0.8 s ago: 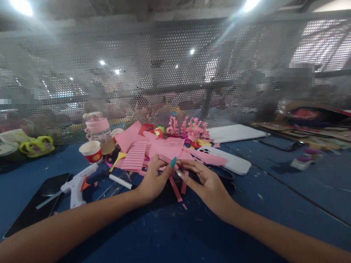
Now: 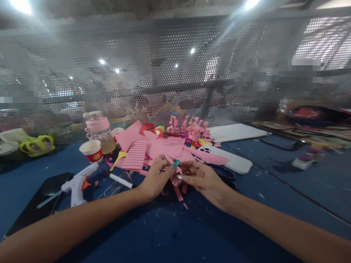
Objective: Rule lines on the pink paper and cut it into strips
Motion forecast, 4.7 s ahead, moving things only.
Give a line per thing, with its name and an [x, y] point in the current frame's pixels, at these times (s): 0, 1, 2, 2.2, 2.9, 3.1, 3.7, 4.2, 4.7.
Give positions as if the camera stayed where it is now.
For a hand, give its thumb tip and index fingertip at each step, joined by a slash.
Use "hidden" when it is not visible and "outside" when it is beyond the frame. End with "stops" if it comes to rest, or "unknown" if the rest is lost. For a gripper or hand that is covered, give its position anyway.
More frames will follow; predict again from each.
long pink paper strip: [178, 170] [186, 165] [195, 161] [197, 158] [193, 166] [187, 168] [187, 173] [183, 173] [187, 171]
left hand: [181, 163]/[177, 168] [180, 173]/[174, 183] [181, 168]/[173, 179] [180, 167]/[171, 179] [187, 169]/[180, 180] [192, 179]/[178, 186] [194, 193]/[189, 178] [191, 182]/[183, 175] [191, 182]/[185, 165]
right hand: [180, 178]/[180, 166] [182, 175]/[189, 162] [200, 148]/[202, 150] [201, 145]/[207, 148] [193, 158]/[195, 159] [190, 161]/[192, 164] [186, 165]/[188, 167] [182, 168]/[185, 168] [178, 174]/[178, 178]

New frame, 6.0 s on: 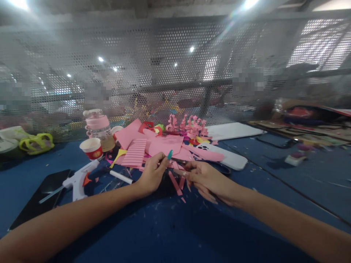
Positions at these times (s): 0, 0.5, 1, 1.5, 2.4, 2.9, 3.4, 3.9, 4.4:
long pink paper strip: [189, 178] [202, 190] [202, 188] [208, 197] [206, 195] [206, 195] [213, 207] [215, 208] [217, 208]
left hand: [172, 155]/[164, 166] [183, 170]/[180, 158] [181, 163]/[178, 158] [179, 162]/[178, 158] [181, 162]/[177, 159] [179, 164]/[174, 161] [181, 164]/[178, 162] [177, 164]/[174, 161] [177, 166]/[180, 163]
right hand: [175, 171]/[184, 173] [175, 175]/[178, 177] [176, 171]/[181, 176] [174, 173]/[186, 179] [178, 167]/[184, 178] [174, 174]/[176, 172] [172, 172]/[179, 176] [174, 171]/[174, 170] [173, 173]/[171, 171]

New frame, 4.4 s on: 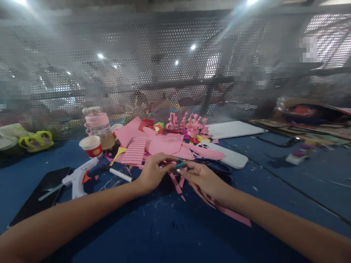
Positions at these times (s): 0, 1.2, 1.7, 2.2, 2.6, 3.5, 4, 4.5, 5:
long pink paper strip: [216, 206] [206, 210] [207, 212] [210, 212] [213, 207] [215, 204] [217, 206] [220, 207] [217, 206]
left hand: [176, 164]/[180, 161] [189, 178]/[179, 160] [187, 178]/[178, 158] [183, 172]/[183, 161] [177, 163]/[179, 161] [180, 158]/[177, 162] [181, 160]/[175, 161] [182, 162]/[174, 159] [179, 156]/[172, 162]
right hand: [173, 171]/[171, 169] [178, 168]/[182, 178] [179, 166]/[182, 177] [177, 166]/[180, 178] [182, 165]/[184, 181] [172, 173]/[182, 182] [174, 172]/[184, 183] [176, 169]/[181, 180] [175, 170]/[179, 180]

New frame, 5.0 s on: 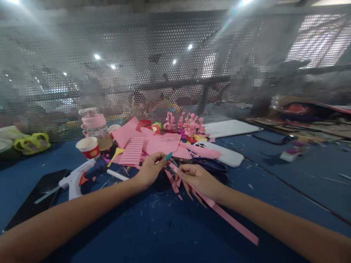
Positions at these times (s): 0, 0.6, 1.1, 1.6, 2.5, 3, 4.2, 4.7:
long pink paper strip: [213, 205] [212, 203] [212, 201] [198, 202] [197, 201] [199, 200] [204, 201] [203, 201]
left hand: [176, 156]/[169, 162] [177, 161]/[171, 160] [176, 161]/[171, 161] [178, 161]/[169, 166] [178, 176]/[178, 172] [174, 177]/[175, 176] [180, 176]/[173, 178] [182, 176]/[174, 179]
right hand: [171, 170]/[176, 180] [172, 169]/[177, 180] [173, 169]/[179, 179] [179, 160]/[177, 171] [173, 163]/[167, 173] [171, 169]/[169, 178] [171, 165]/[172, 180] [171, 168]/[169, 181]

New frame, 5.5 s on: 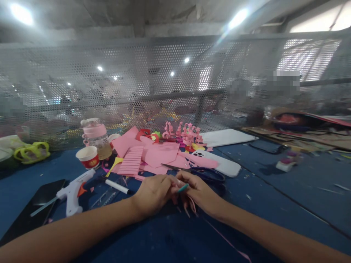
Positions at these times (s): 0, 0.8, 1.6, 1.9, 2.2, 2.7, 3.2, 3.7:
long pink paper strip: [206, 220] [219, 219] [221, 218] [223, 219] [216, 222] [215, 227] stops
left hand: [179, 188]/[176, 188] [177, 185]/[171, 186] [173, 180]/[171, 180] [174, 175]/[169, 183] [175, 174]/[171, 186] [171, 175]/[167, 186] [172, 173]/[168, 185] [171, 172]/[169, 184]
right hand: [170, 181]/[175, 188] [185, 185]/[173, 177] [185, 182]/[172, 175] [184, 184]/[175, 180] [181, 185]/[175, 180] [181, 185]/[173, 178] [181, 183]/[172, 176] [182, 180]/[173, 178]

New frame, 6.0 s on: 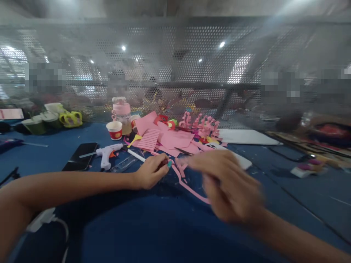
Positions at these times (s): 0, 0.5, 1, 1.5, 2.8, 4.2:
long pink paper strip: [192, 191] [199, 194] [197, 199] [198, 198] [204, 190] [202, 189]
left hand: [169, 164]/[165, 168] [168, 162]/[166, 166] [169, 137]/[164, 144] [183, 160]/[185, 159] [175, 160]/[174, 162] [176, 150]/[174, 158]
right hand: [197, 173]/[182, 165] [177, 164]/[171, 160] [177, 165]/[172, 162] [183, 159]/[182, 159] [182, 158]/[177, 157] [184, 156]/[180, 155]

